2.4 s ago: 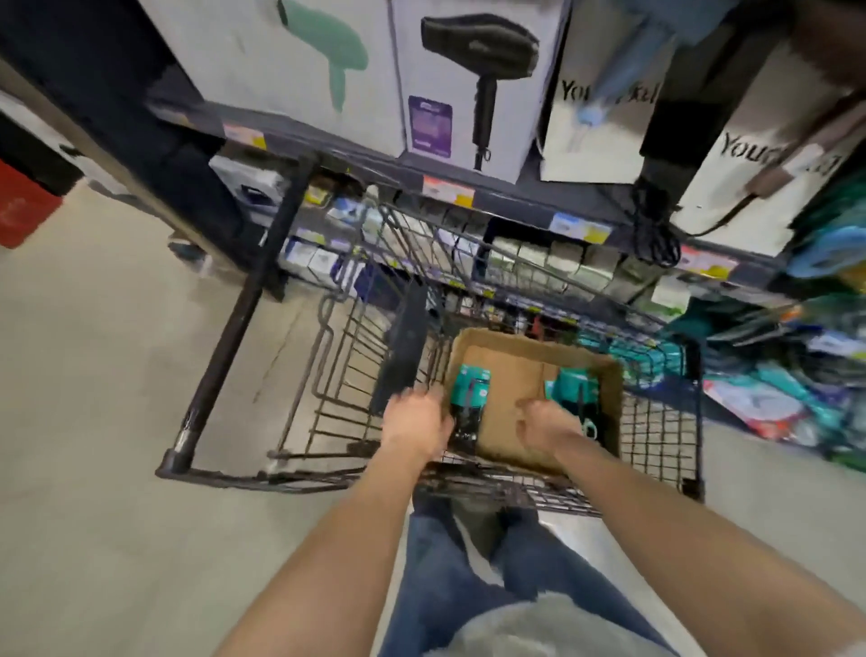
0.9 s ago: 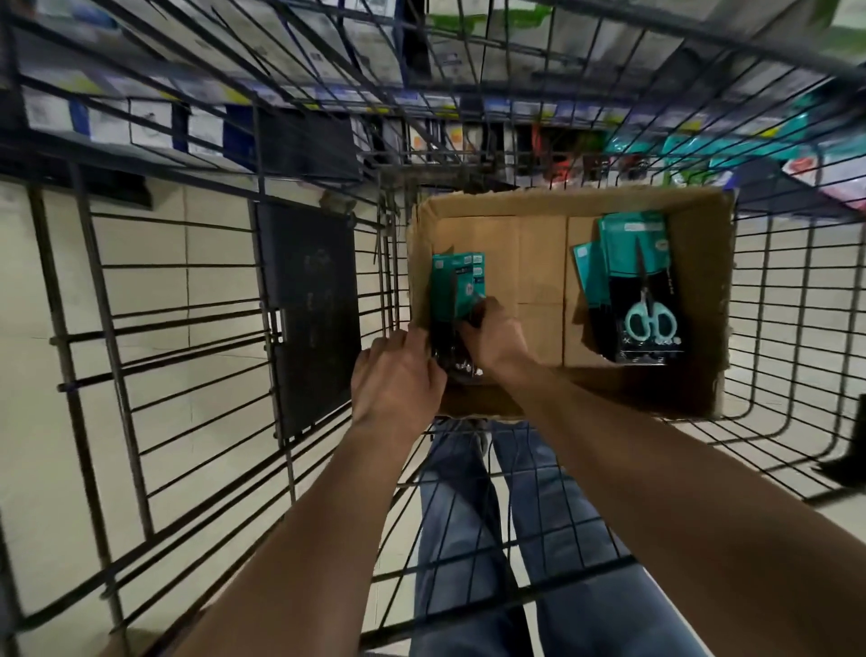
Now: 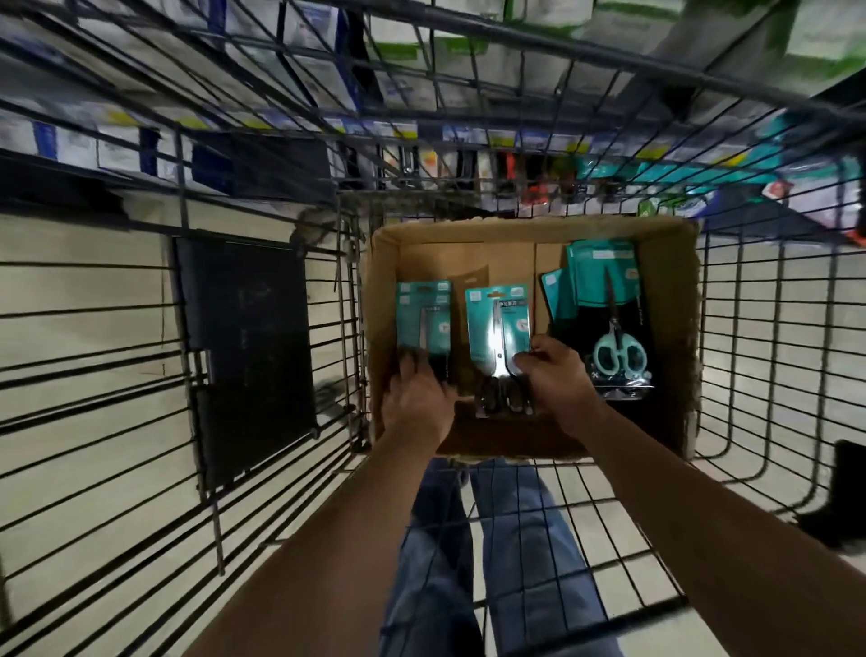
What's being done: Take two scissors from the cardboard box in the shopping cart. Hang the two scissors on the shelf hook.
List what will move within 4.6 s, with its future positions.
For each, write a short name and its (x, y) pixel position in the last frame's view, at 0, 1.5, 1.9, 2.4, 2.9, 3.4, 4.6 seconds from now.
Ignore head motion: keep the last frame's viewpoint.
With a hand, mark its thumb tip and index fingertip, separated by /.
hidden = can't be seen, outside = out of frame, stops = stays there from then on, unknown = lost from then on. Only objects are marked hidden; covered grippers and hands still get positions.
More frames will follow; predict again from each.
black-handled scissors in teal pack: (499, 350) (747, 513) hidden hidden hidden hidden hidden
black-handled scissors in teal pack: (424, 336) (529, 448) hidden hidden hidden hidden hidden
left hand: (448, 381)/(421, 345) (494, 468)/(490, 448) unknown
right hand: (517, 359)/(515, 357) (723, 508)/(727, 474) outside unknown

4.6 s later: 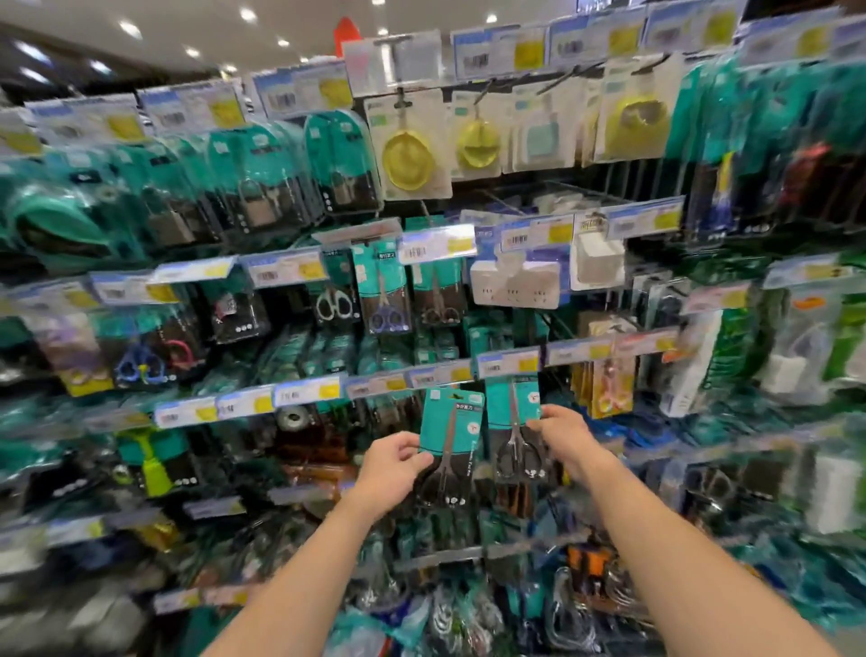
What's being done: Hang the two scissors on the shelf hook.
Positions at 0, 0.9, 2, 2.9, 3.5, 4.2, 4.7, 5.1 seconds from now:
black-handled scissors in teal pack: (516, 428) (504, 411) (491, 372) hidden hidden hidden hidden hidden
black-handled scissors in teal pack: (448, 446) (458, 438) (484, 438) (510, 407) (508, 407) (499, 379) (497, 379) hidden
left hand: (427, 456)/(431, 448) (439, 445)/(441, 437) (466, 450)/(466, 444) (488, 429)/(485, 428) (487, 426)/(482, 426) (470, 424)/(467, 410) (441, 472)/(435, 457) (247, 594)/(238, 577)
right hand: (530, 425)/(524, 419) (518, 402)/(510, 395) (519, 444)/(514, 436) (523, 423)/(516, 432) (520, 418)/(513, 429) (511, 392)/(513, 396) (476, 461)/(464, 445) (315, 557)/(313, 548)

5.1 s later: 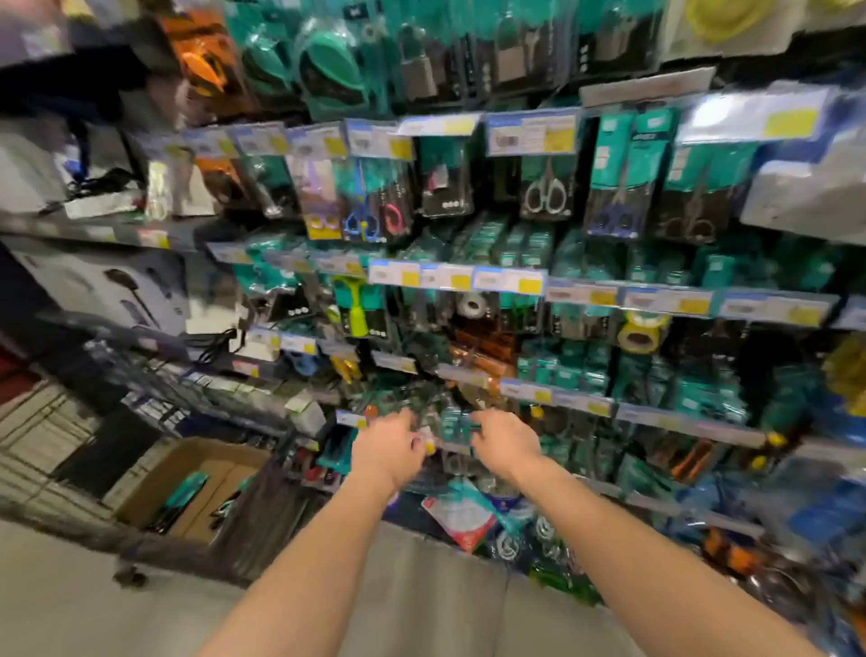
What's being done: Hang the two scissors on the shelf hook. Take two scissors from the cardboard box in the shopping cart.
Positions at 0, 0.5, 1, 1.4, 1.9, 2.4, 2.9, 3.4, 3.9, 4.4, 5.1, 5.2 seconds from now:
black-handled scissors in teal pack: (179, 501) (179, 501) (179, 501) (179, 501) (179, 501) (179, 501) (179, 496) (177, 495) (203, 491) (197, 498) (189, 492) (187, 486)
black-handled scissors in teal pack: hidden hidden hidden hidden hidden hidden hidden hidden (183, 488) (191, 501) (172, 490) (162, 481)
left hand: (420, 438)/(413, 422) (38, 540)/(38, 533) outside (16, 464)/(21, 460) (80, 468)/(86, 465) (122, 477)/(129, 473) (125, 485)/(133, 481) (127, 493)/(134, 492) (176, 499)/(180, 493) (182, 511)/(185, 492) (164, 489)/(169, 484) (154, 481)/(159, 476)
right hand: (477, 433)/(474, 424) (138, 524)/(148, 512) (55, 515)/(73, 506) (116, 459)/(128, 457) (144, 472)/(159, 472) (172, 511)/(188, 511) (163, 507)/(185, 503) (178, 493)/(187, 491) (204, 489)/(206, 493) (198, 497)/(199, 495) (190, 492)/(191, 491) (185, 489)/(188, 485)

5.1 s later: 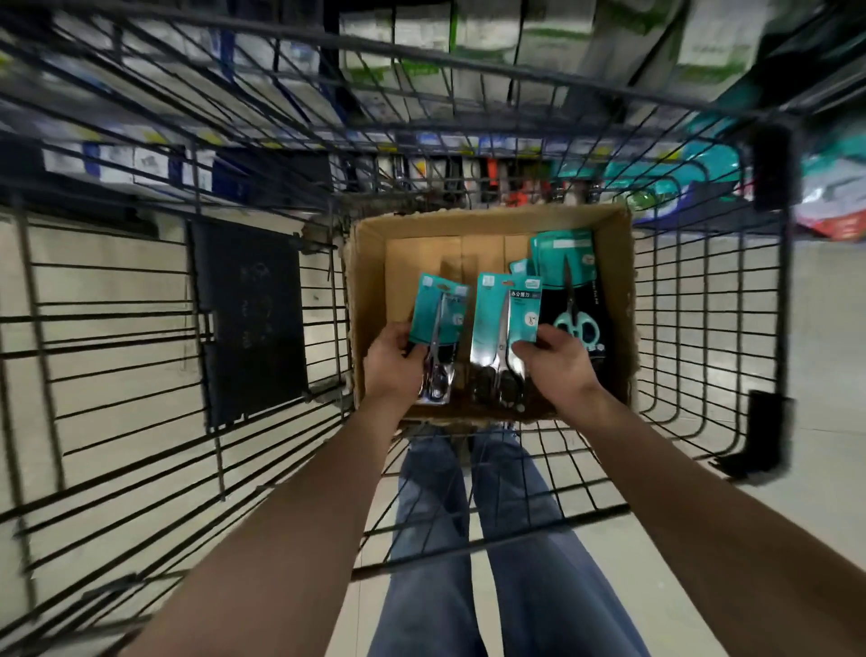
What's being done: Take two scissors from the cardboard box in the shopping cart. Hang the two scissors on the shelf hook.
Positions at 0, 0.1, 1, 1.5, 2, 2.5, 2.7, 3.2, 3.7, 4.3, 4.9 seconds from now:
black-handled scissors in teal pack: (503, 341) (517, 342) outside hidden hidden hidden hidden hidden hidden hidden hidden
black-handled scissors in teal pack: (436, 339) (433, 341) outside hidden hidden hidden hidden hidden hidden hidden hidden
left hand: (421, 343)/(414, 328) (419, 348)/(411, 333) outside unknown
right hand: (517, 345)/(510, 339) (530, 352)/(524, 341) outside unknown

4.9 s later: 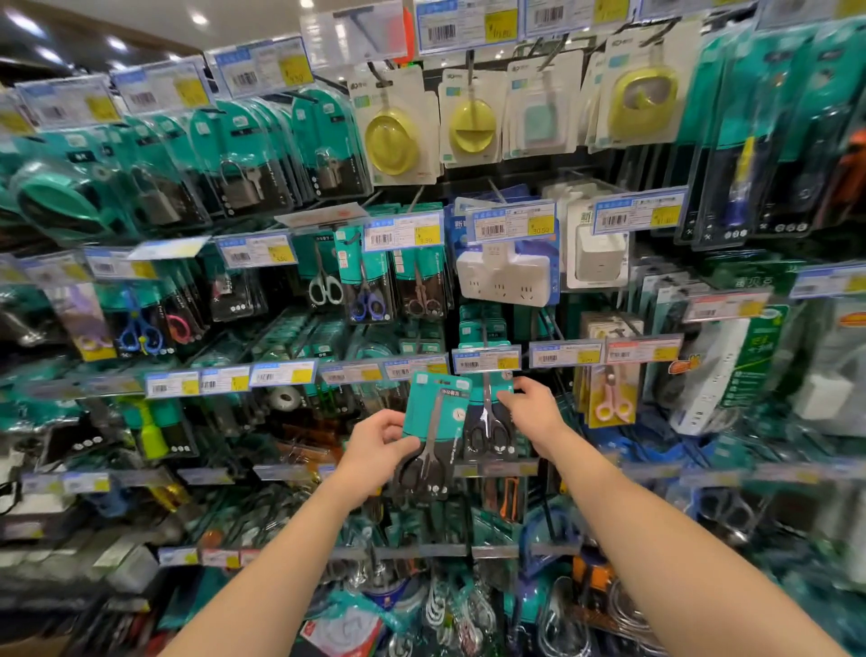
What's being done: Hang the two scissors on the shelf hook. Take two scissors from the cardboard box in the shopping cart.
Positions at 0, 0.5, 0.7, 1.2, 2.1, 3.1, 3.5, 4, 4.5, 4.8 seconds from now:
black-handled scissors in teal pack: (487, 406) (485, 371) (485, 366) hidden hidden hidden hidden hidden hidden hidden
black-handled scissors in teal pack: (432, 436) (455, 445) (464, 438) (486, 410) (483, 376) hidden hidden hidden hidden hidden
left hand: (417, 441)/(415, 428) (440, 451)/(435, 440) (451, 445)/(447, 434) (473, 414)/(469, 402) (451, 415)/(449, 405) (118, 639)/(117, 618) outside outside outside outside
right hand: (501, 392)/(501, 388) (505, 394)/(518, 393) (507, 433)/(502, 423) (500, 417)/(495, 418) (499, 399)/(510, 402) (223, 577)/(217, 566) outside outside outside outside

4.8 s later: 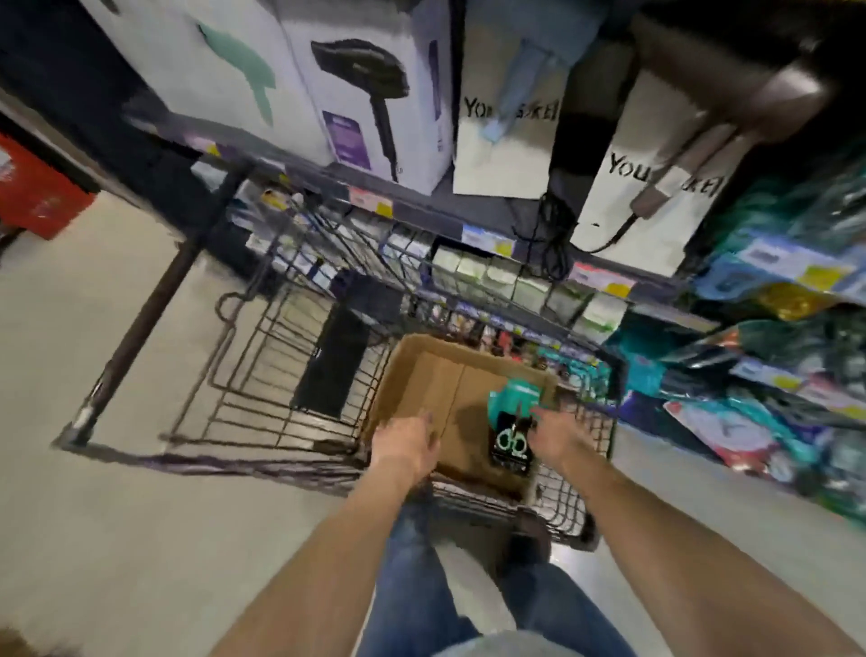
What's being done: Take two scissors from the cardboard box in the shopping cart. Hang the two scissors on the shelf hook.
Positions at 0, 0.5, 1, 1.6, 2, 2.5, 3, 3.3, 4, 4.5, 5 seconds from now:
mint-handled scissors in teal pack: (514, 425) (514, 425) (514, 425) (515, 421) (514, 422) (507, 419) (460, 408) (449, 401) (450, 394) (508, 397) (846, 585)
mint-handled scissors in teal pack: hidden hidden hidden hidden hidden hidden (506, 412) (509, 415) (504, 410) (571, 445) outside
left hand: (439, 435)/(432, 420) (452, 420)/(450, 417) (496, 427)/(487, 421) (506, 421)/(496, 418) (507, 422)/(501, 417) (503, 427)/(494, 417) (455, 417)/(453, 410) (444, 409)/(443, 410) (439, 402)/(435, 402) (491, 403)/(493, 396) (813, 576)/(819, 582)
right hand: (531, 429)/(532, 416) (518, 440)/(520, 439) (533, 440)/(534, 439) (531, 437)/(532, 426) (526, 434)/(528, 425) (515, 437)/(516, 428) (499, 430)/(514, 419) (502, 419)/(529, 417) (495, 429)/(508, 417) (566, 468)/(574, 452) outside

